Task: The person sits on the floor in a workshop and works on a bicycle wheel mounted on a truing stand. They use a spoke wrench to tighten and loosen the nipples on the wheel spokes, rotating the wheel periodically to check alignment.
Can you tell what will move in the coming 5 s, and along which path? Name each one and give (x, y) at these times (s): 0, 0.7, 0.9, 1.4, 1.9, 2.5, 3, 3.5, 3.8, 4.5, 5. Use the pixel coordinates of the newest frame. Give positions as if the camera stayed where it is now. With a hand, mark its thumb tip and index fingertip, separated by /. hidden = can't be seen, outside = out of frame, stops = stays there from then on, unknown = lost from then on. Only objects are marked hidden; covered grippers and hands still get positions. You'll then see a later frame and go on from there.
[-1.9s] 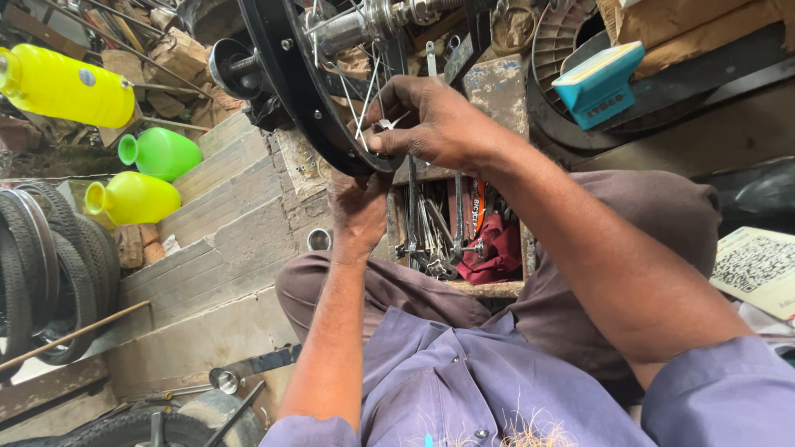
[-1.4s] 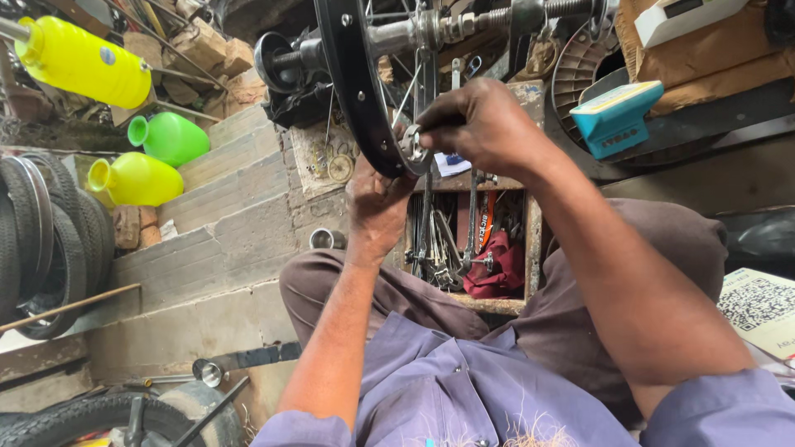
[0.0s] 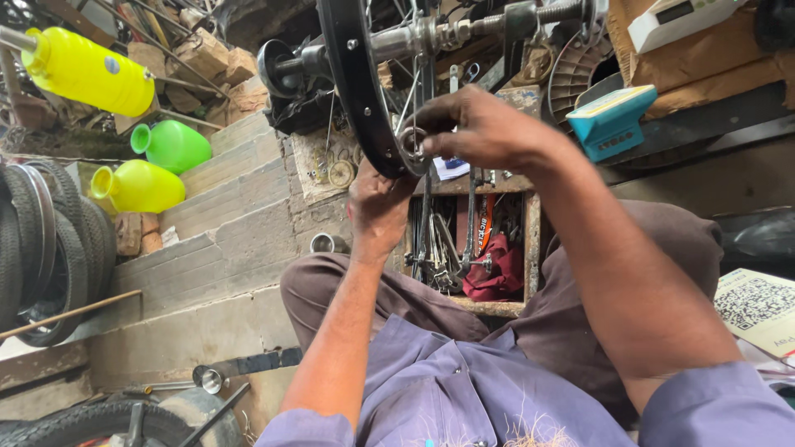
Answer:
left hand: (419, 167)/(405, 143) (419, 166)/(389, 140) (420, 164)/(401, 134) (414, 165)/(394, 144) (414, 167)/(396, 140) (415, 173)/(417, 152) (424, 165)/(394, 134) (425, 160)/(417, 149) (419, 168)/(406, 149) (413, 170)/(421, 158) (420, 164)/(415, 147)
right hand: (424, 150)/(416, 118) (428, 131)/(416, 113) (423, 164)/(420, 127) (413, 153)/(411, 129) (435, 138)/(406, 121) (425, 163)/(407, 134) (428, 129)/(428, 118) (429, 150)/(438, 137) (419, 129)/(415, 113) (424, 125)/(423, 119) (415, 149)/(439, 121)

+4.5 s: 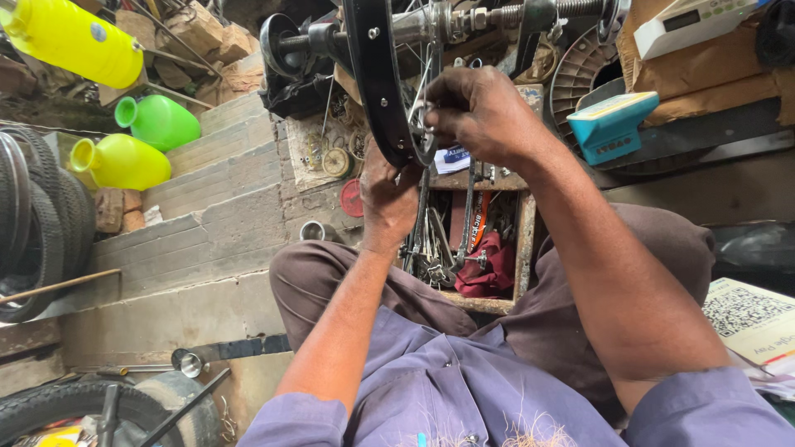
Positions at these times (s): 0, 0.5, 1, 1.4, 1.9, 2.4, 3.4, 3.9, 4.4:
black-rimmed spoked bicycle wheel: (390, 47) (392, 50) (399, 48) (399, 47) (401, 36) (404, 32) (401, 30) (400, 36) (387, 39)
round metal spoke wrench: (421, 118) (425, 123) (426, 129) (430, 127) (430, 123) (433, 120) (432, 123) (432, 120) (446, 86)
left hand: (414, 162)/(424, 150) (423, 155)/(420, 138) (425, 154)/(413, 139) (424, 159)/(425, 144) (424, 157)/(429, 131) (428, 159)/(436, 141) (430, 156)/(401, 119) (428, 155)/(415, 123) (424, 153)/(407, 124)
right hand: (431, 116)/(430, 110) (421, 140)/(446, 113) (434, 131)/(424, 107) (433, 135)/(432, 104) (424, 132)/(447, 138) (432, 137)/(443, 107) (428, 139)/(415, 109) (433, 138)/(449, 115) (449, 88)/(449, 65)

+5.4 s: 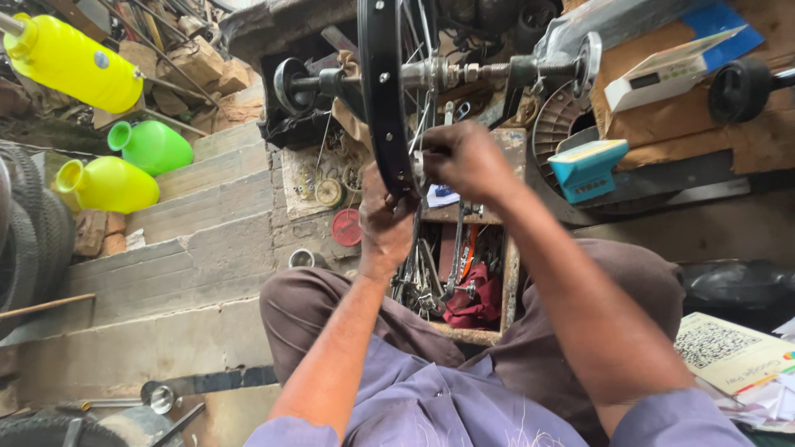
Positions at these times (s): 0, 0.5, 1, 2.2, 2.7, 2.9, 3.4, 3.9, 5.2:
black-rimmed spoked bicycle wheel: (395, 78) (387, 75) (400, 77) (410, 80) (393, 82) (391, 80) (396, 86) (388, 88) (369, 79)
round metal spoke wrench: (419, 164) (413, 163) (424, 162) (432, 170) (420, 161) (418, 151) (421, 161) (418, 147) (405, 157)
left hand: (417, 187)/(402, 164) (416, 188)/(380, 155) (415, 186)/(410, 170) (423, 191)/(401, 163) (418, 187)/(405, 164) (414, 190)/(397, 163) (416, 187)/(409, 168) (416, 192)/(391, 157) (414, 184)/(410, 176)
right hand: (425, 162)/(414, 142) (416, 175)/(402, 150) (431, 175)/(440, 159) (431, 188)/(421, 153) (421, 164)/(412, 159) (422, 155)/(414, 139) (420, 175)/(420, 149) (421, 139)/(412, 125) (411, 165)/(410, 140)

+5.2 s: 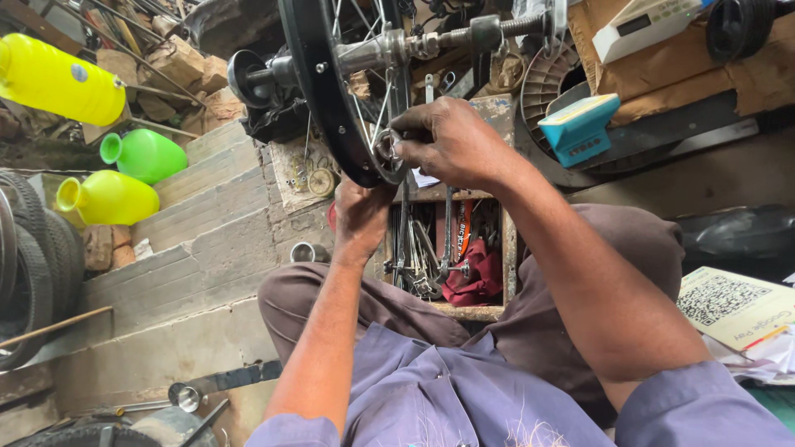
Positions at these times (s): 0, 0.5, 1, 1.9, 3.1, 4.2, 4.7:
black-rimmed spoked bicycle wheel: (342, 65) (346, 63) (357, 69) (357, 69) (357, 67) (356, 58) (356, 48)
round metal spoke wrench: (388, 145) (387, 141) (395, 145) (396, 150) (398, 144) (396, 126) (403, 125)
left hand: (401, 172)/(397, 163) (401, 173)/(387, 156) (403, 171)/(384, 144) (401, 175)/(386, 154) (401, 174)/(383, 153) (396, 177)/(383, 155) (240, 91)/(251, 69)
right hand: (394, 153)/(391, 126) (390, 138)/(379, 113) (393, 157)/(398, 126) (402, 156)/(390, 137) (405, 151)/(397, 132) (398, 122)/(398, 100) (389, 136)/(399, 117)

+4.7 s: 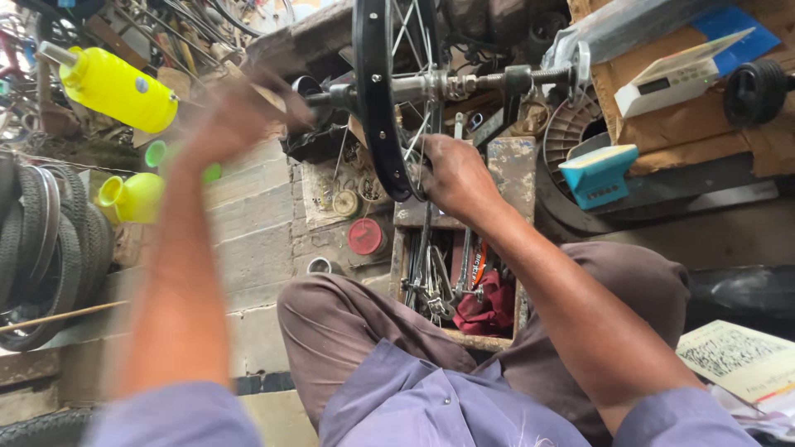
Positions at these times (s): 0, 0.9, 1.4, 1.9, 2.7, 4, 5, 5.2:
round metal spoke wrench: (424, 156) (416, 158) (414, 159) (407, 163) (418, 173) (416, 166) (413, 177) (412, 170)
left hand: (285, 117)/(297, 99) (274, 94)/(266, 60) (403, 158)/(406, 163) (396, 152)/(403, 166) (412, 158)/(417, 167) (410, 163)/(410, 156) (412, 161)/(411, 169) (411, 162)/(413, 163)
right hand: (410, 165)/(420, 149) (404, 163)/(407, 145) (411, 161)/(415, 152) (417, 169)/(411, 151) (424, 170)/(426, 149) (419, 167)/(425, 158) (421, 181)/(416, 153) (416, 174)/(415, 160)

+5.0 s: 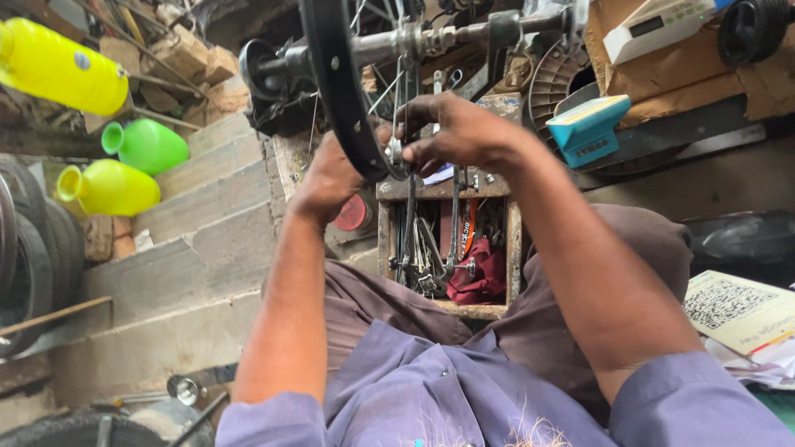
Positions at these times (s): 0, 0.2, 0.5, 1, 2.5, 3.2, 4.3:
left hand: (391, 132)/(390, 140) (389, 133)/(392, 134) (396, 132)/(376, 139) (381, 142)/(380, 128) (386, 139)/(382, 142) (391, 133)/(383, 150) (396, 144)/(391, 135)
right hand: (402, 153)/(394, 122) (396, 146)/(394, 130) (394, 152)/(388, 122) (398, 154)/(391, 126) (398, 158)/(391, 120) (396, 156)/(394, 117) (394, 145)/(402, 139)

